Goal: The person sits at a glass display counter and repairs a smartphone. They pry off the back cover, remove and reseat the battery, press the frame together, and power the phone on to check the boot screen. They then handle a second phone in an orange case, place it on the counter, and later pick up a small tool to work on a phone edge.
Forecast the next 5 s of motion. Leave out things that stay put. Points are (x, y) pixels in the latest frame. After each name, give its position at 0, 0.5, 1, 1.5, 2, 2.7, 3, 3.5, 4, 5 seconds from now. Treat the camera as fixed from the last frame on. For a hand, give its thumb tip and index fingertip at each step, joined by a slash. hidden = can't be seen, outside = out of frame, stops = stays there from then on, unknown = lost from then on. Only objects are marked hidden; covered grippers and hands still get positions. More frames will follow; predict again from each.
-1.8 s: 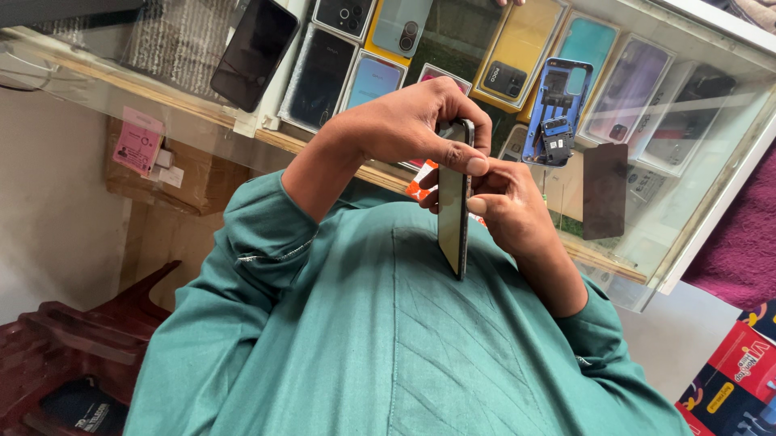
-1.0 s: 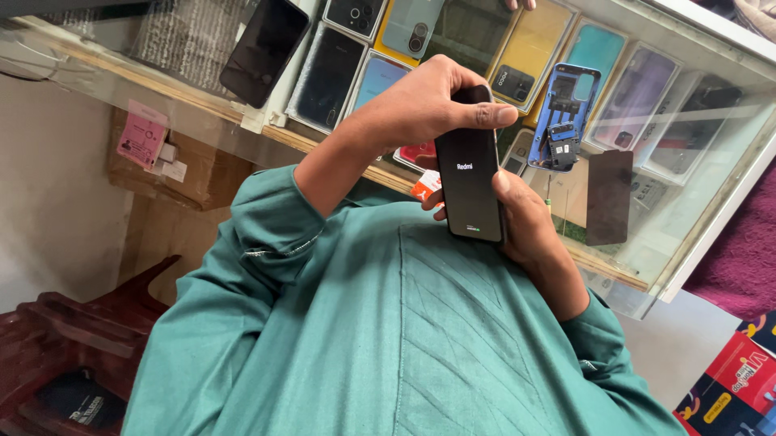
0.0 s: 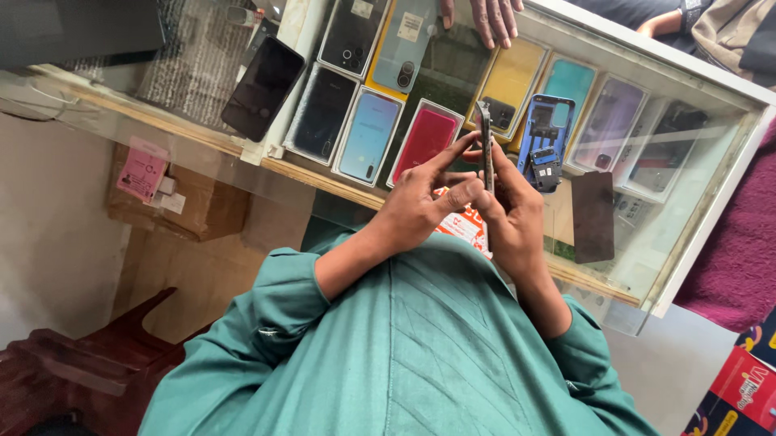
Redmi smartphone without back cover: (486, 155) (457, 175) (452, 191) (451, 193) (435, 178) (428, 175) (427, 173) (427, 179) (368, 177) (335, 197)
orange and white Mercury packet: (463, 228) (463, 228) (463, 228) (463, 228) (463, 228) hidden hidden hidden (457, 226) (443, 160)
left hand: (475, 189)/(474, 138) (445, 174)/(469, 150) (444, 184)/(475, 156) (446, 189)/(475, 162) (426, 165)/(456, 149) (420, 168)/(449, 151) (400, 153)/(460, 132) (423, 178)/(464, 146) (369, 174)/(396, 134) (326, 193)/(356, 158)
right hand: (478, 188)/(487, 139) (448, 219)/(534, 126) unknown

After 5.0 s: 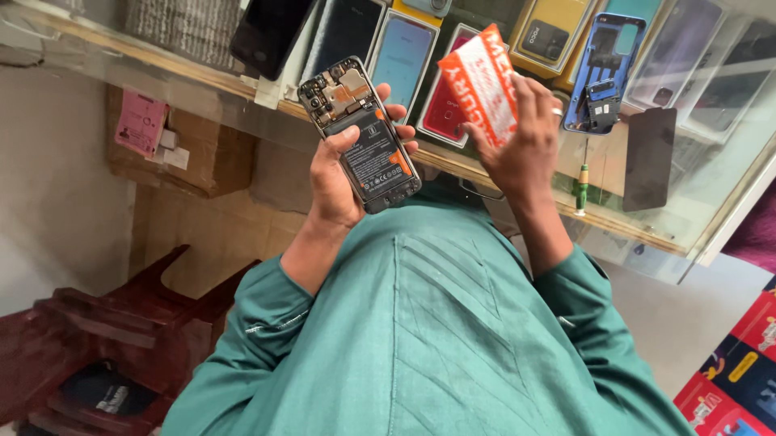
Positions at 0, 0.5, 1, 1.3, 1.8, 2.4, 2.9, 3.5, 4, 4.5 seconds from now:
Redmi smartphone without back cover: (360, 134) (316, 110) (308, 112) (340, 125) (367, 110) (365, 119) (382, 108) (396, 102) (353, 83) (357, 94)
orange and white Mercury packet: (484, 87) (471, 78) (471, 78) (471, 78) (466, 95) (501, 66) (446, 69) (449, 86) (409, 75) (403, 55)
left hand: (351, 128)/(382, 87) (306, 103)/(346, 65) (299, 106)/(339, 70) (333, 119)/(370, 86) (364, 98)/(399, 63) (359, 107)/(389, 67) (379, 91)/(409, 54) (399, 66)/(432, 41) (347, 52)/(369, 9) (353, 67)/(377, 29)
right hand: (468, 124)/(520, 73) (491, 176)/(494, 172) (491, 217)/(489, 209) (475, 186)/(480, 184) (463, 135)/(496, 92) (468, 118)/(511, 76) (478, 112)/(517, 69) (441, 140)/(467, 91) (406, 111)/(434, 43) (394, 136)/(403, 82)

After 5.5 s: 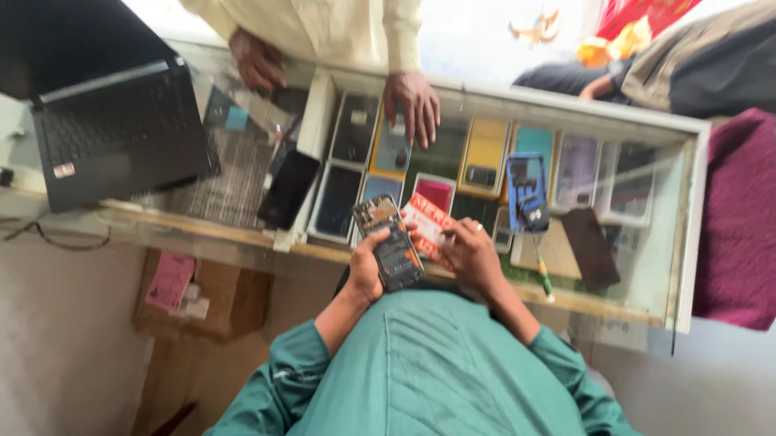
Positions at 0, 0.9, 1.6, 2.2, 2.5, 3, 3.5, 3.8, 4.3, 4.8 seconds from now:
Redmi smartphone without back cover: (388, 242) (429, 219) (433, 225) (441, 230) (443, 227) (438, 225) stops
small thin metal tool: hidden hidden hidden hidden hidden hidden (468, 89) (467, 86) (471, 115) (450, 211)
left hand: (389, 221)/(411, 205) (441, 208)/(445, 188) (432, 192)/(423, 170) (429, 193)/(433, 181) (424, 192)/(423, 182) (408, 210)/(404, 184) (402, 211)/(407, 187) (403, 212)/(408, 189) (403, 213)/(407, 192) (409, 201)/(411, 199)
right hand: (438, 244)/(440, 232) (425, 248)/(426, 204) (433, 241)/(421, 215) (447, 227)/(434, 212) (444, 225)/(439, 213) (446, 228)/(451, 204) (459, 84)/(467, 85) (455, 73)/(466, 75) (467, 103)/(471, 105) (460, 218)/(458, 218)

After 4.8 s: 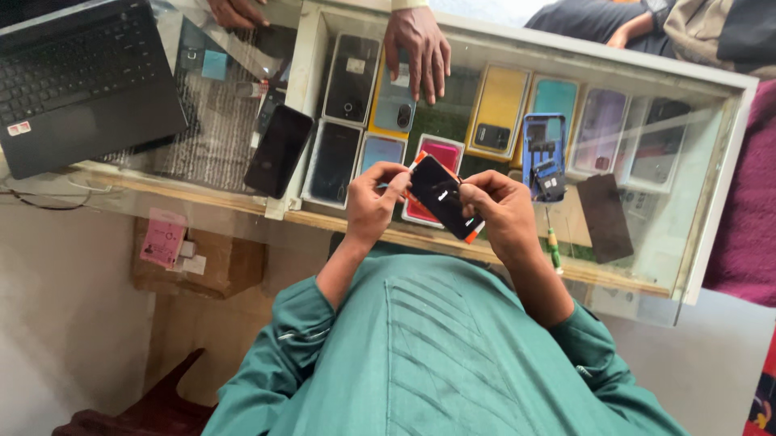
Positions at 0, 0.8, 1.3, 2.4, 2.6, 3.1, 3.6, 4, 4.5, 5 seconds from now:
small thin metal tool: (453, 179) (441, 208) (433, 204) (484, 190) (479, 189) (483, 192) (486, 194) (489, 194) (499, 187) (510, 190)
left hand: (408, 169)/(410, 166) (423, 203)/(429, 217) (426, 201)/(425, 218) (402, 176)/(401, 158) (404, 180)/(403, 169) (405, 183)/(405, 170) (403, 180)/(404, 169) (404, 182)/(406, 173) stops
right hand: (464, 187)/(462, 187) (458, 201)/(443, 209) (440, 216)/(446, 207) (480, 172)/(485, 173) (476, 173)/(479, 173) (484, 174)/(482, 160) (481, 174)/(482, 165) (488, 173)/(488, 158) (498, 172)/(503, 155) (505, 173)/(518, 152)

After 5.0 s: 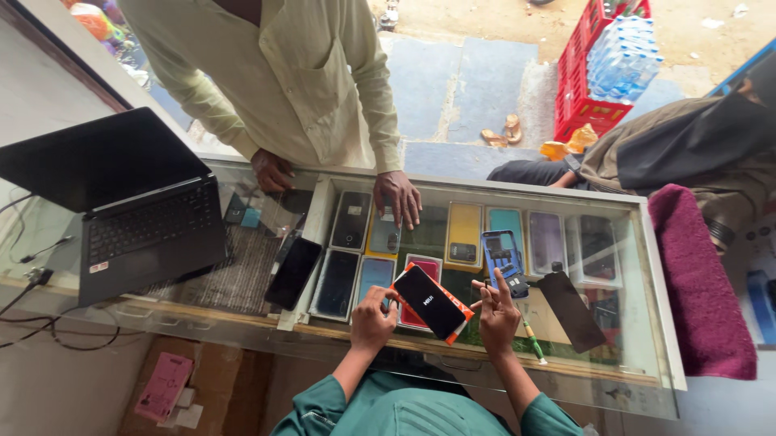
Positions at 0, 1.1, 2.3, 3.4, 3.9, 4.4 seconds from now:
left hand: (400, 294)/(401, 286) (395, 291)/(396, 287) (396, 288)/(398, 283) outside unknown

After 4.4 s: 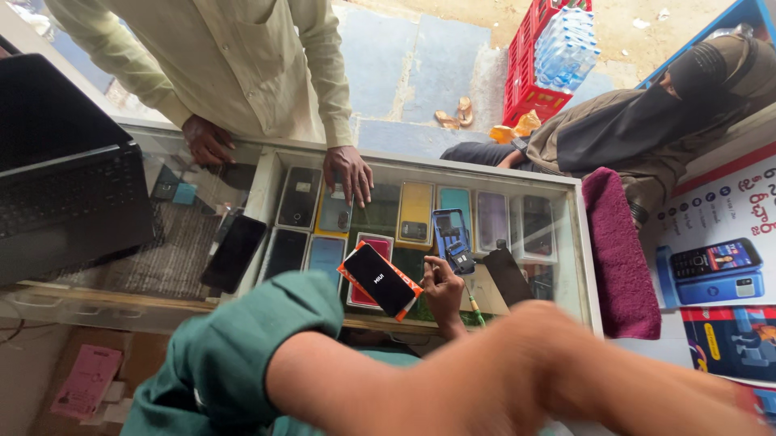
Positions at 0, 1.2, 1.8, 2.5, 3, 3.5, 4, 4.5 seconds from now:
left hand: outside (359, 273)/(345, 248) (358, 280)/(353, 257) (359, 283)/(359, 263) (356, 281)/(355, 263) (259, 249)/(214, 226) (261, 246)/(215, 226) (336, 291)/(313, 254)
right hand: (421, 246)/(421, 238) (432, 248)/(432, 240) (425, 251)/(426, 244) (429, 250)/(427, 244) (425, 253)/(423, 247) (424, 252)/(422, 247) (416, 259)/(418, 251) (390, 316)/(392, 285)

